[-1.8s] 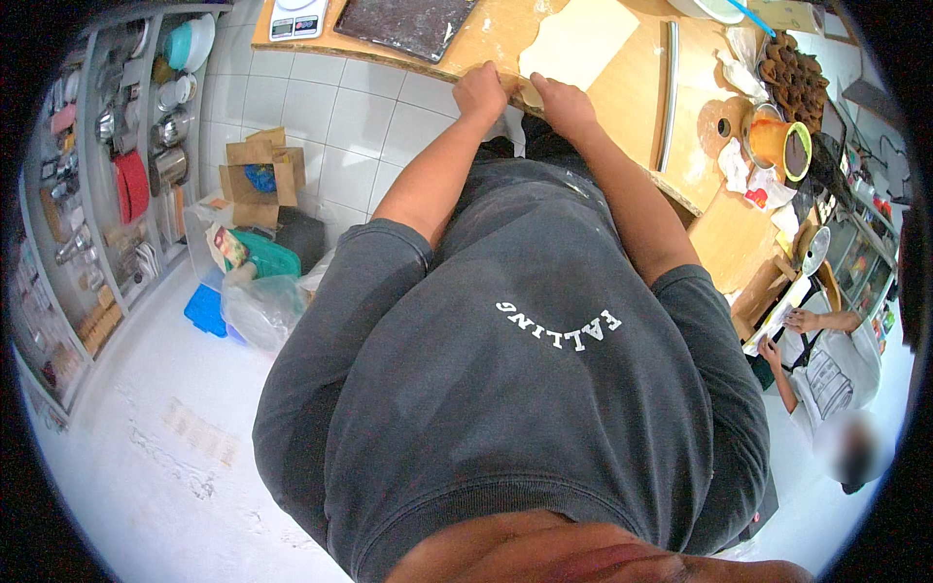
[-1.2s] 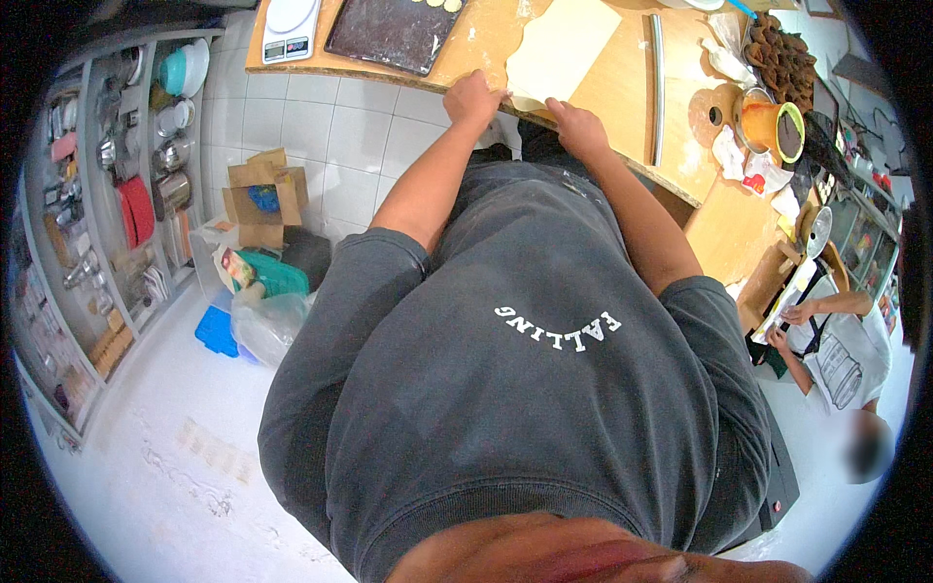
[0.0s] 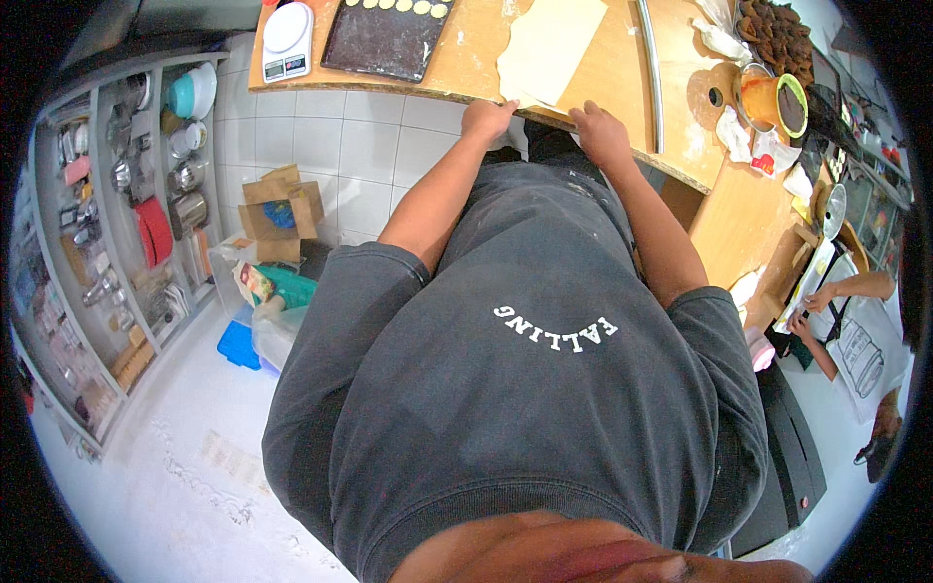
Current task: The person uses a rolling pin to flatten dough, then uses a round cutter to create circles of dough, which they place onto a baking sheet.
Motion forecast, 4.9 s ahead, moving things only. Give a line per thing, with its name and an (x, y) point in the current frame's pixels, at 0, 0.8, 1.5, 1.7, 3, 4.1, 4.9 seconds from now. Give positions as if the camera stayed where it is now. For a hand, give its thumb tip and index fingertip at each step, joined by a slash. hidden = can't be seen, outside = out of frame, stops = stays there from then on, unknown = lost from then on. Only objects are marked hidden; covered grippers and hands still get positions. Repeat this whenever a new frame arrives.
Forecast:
white plastic dough scraper: (551, 112) (562, 112) (562, 122) (570, 133) (613, 88) (593, 77) (578, 82)
small pale dough scrap: (525, 103) (525, 103) (526, 112) (527, 109) (502, 98) (483, 94) (449, 70)
left hand: (517, 105)/(495, 115) (519, 105)/(495, 114) (520, 104)/(512, 123) (517, 107)/(508, 118) (503, 98)/(500, 107) (479, 93)/(481, 97) (464, 71)/(461, 73)
right hand: (583, 124)/(578, 118) (575, 110)/(575, 107) (569, 122)/(567, 122) (577, 131)/(575, 133) (626, 89)/(621, 89) (602, 77)/(598, 83) (581, 90)/(579, 87)

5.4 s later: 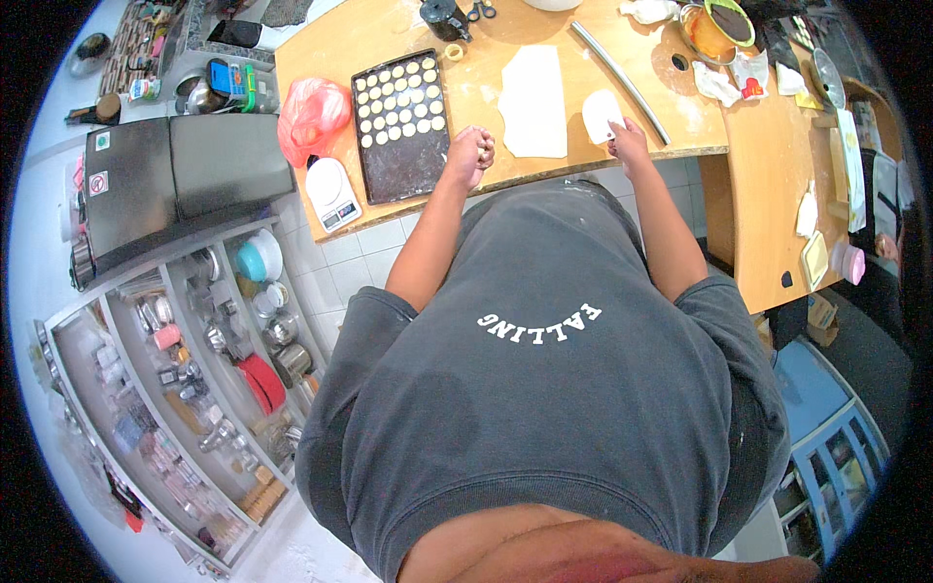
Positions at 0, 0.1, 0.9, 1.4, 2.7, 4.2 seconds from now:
white plastic dough scraper: (602, 115) (607, 112) (635, 77) (644, 90) stops
small pale dough scrap: (481, 149) (484, 143) (525, 103) hidden outside outside
left hand: (483, 141)/(484, 135) (486, 128)/(487, 131) (525, 89)/(529, 99) (508, 65)/(532, 88) outside outside
right hand: (610, 120)/(608, 122) (614, 115)/(612, 116) (643, 82)/(640, 84) (653, 94)/(650, 100) stops

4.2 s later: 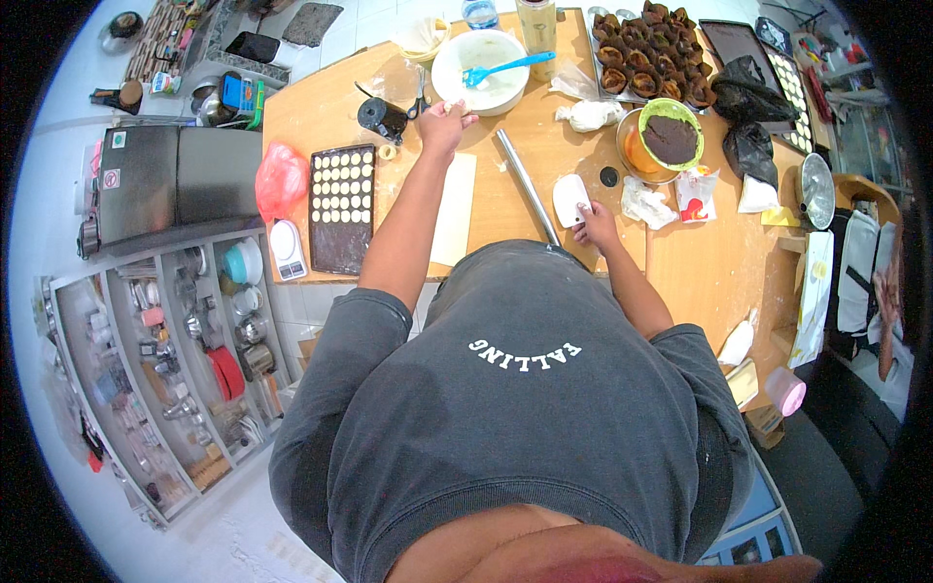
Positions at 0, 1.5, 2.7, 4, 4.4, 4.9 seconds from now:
white plastic dough scraper: (570, 200) (573, 196) (589, 253) (545, 256) (473, 242) (466, 221)
small pale dough scrap: (458, 108) (433, 110) (460, 72) (401, 240) (370, 242) (411, 219)
left hand: (464, 102)/(464, 101) (437, 107)/(435, 101) (468, 74)/(458, 65) (407, 240)/(404, 233) (372, 245)/(373, 234) (414, 228)/(417, 208)
right hand: (579, 203)/(576, 209) (580, 199)/(578, 206) (593, 266)/(589, 265) (536, 268)/(542, 257) (467, 256)/(474, 247) (457, 223)/(470, 219)

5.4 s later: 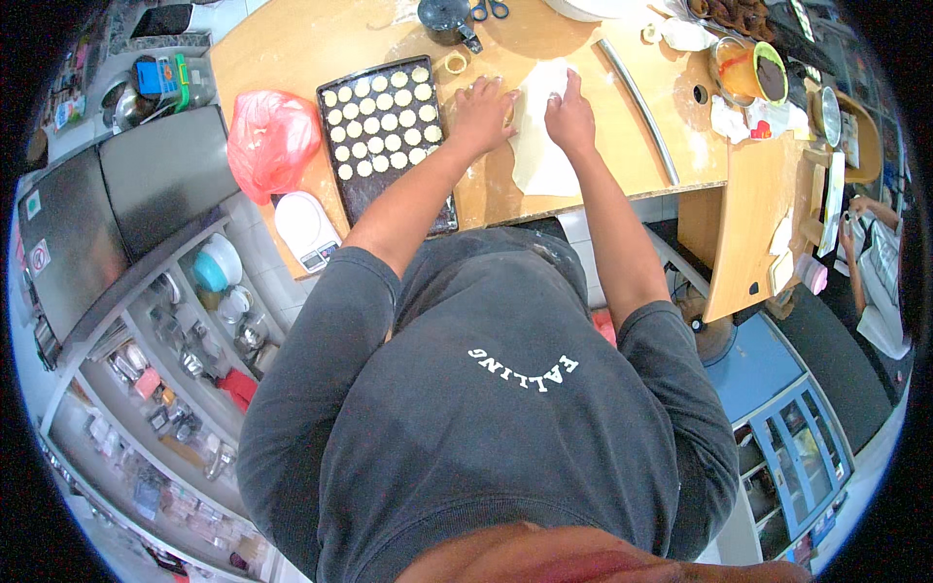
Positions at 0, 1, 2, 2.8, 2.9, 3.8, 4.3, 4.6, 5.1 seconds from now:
white plastic dough scraper: (558, 85) (547, 67) (547, 62) (545, 58) (544, 57) (546, 80) (544, 100) (542, 108) (541, 122)
right hand: (553, 96)/(571, 72) (546, 81)/(559, 57) (546, 77)/(558, 53) (543, 78)/(556, 55) (542, 74)/(555, 53) (546, 103)/(556, 77) (545, 120)/(554, 93) (543, 129)/(552, 102) (541, 139)/(552, 116)

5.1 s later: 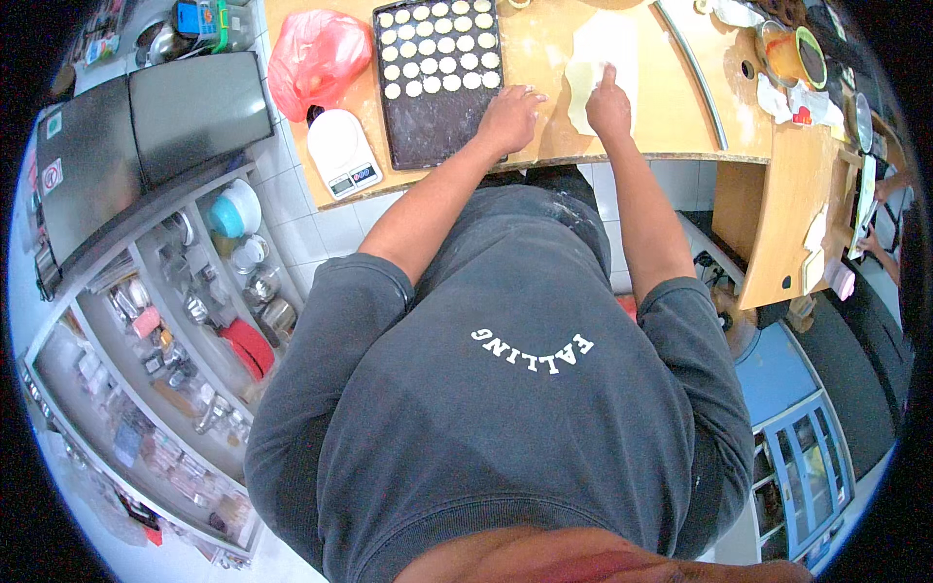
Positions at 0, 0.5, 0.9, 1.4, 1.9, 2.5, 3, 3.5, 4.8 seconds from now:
white plastic dough scraper: (598, 71) (597, 99) (595, 121) (589, 146) (623, 179) (682, 132) (693, 83) (694, 78) (690, 86)
ragged strip of dough: (574, 70) (574, 70) (574, 70) (574, 70) (574, 70) (574, 70) (569, 75) (576, 73) (588, 11)
left hand: (534, 114)/(544, 99) (535, 127)/(546, 111) (539, 134)/(549, 119) (543, 144)/(553, 132) (556, 145)/(546, 140) (576, 123)/(554, 119) (563, 122)/(551, 126) (560, 110)/(548, 117) (574, 1)/outside
right hand: (597, 88)/(609, 67) (596, 116)/(605, 90) (594, 133)/(605, 110) (589, 156)/(598, 132) (617, 187)/(637, 177) (679, 137)/(696, 124) (691, 92)/(698, 74) (691, 88)/(692, 68) (688, 93)/(689, 77)

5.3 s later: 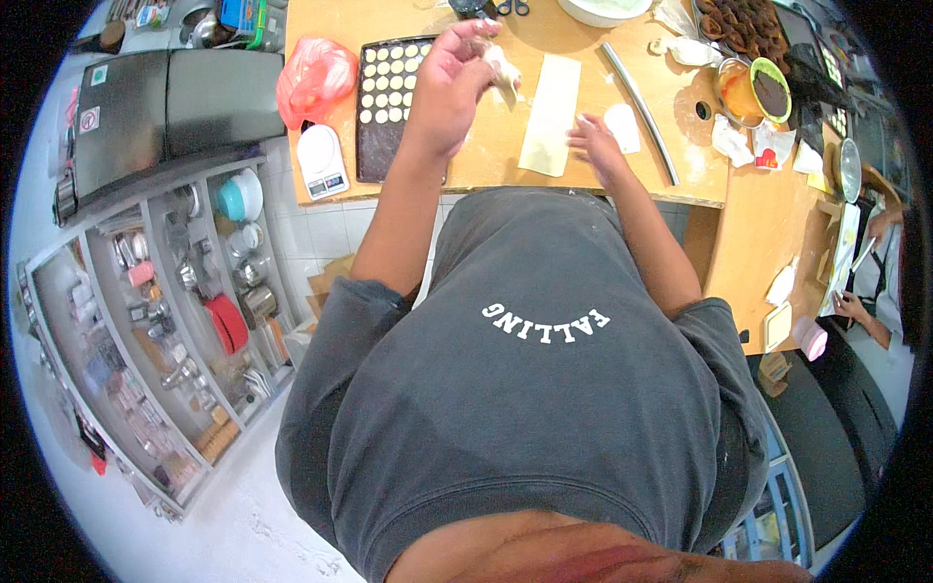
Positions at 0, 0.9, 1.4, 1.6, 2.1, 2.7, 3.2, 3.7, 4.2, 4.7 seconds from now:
ragged strip of dough: (500, 69) (455, 127) (456, 135) (458, 136) (472, 141) (566, 135) (654, 63) (649, 46) (596, 135) (484, 156)
small lump of dough: (659, 45) (659, 45) (659, 45) (659, 45) (659, 45) (659, 45) (659, 45) (650, 42) (592, 136) (484, 156)
left hand: (488, 61)/(488, 27) (450, 112)/(456, 118) (450, 125)/(450, 126) (449, 126)/(454, 128) (461, 136)/(468, 127) (551, 138)/(550, 130) (583, 135)/(568, 122) (584, 164)/(573, 154) (542, 116)/(572, 118) (459, 105)/(468, 138)
right hand: (578, 119)/(578, 118) (466, 114)/(456, 106) (462, 134)/(459, 120) (470, 138)/(466, 125) (489, 152)/(486, 137) (573, 132)/(563, 126) (652, 70)/(652, 60) (644, 57)/(642, 43) (602, 143)/(596, 106) (575, 100)/(575, 91)

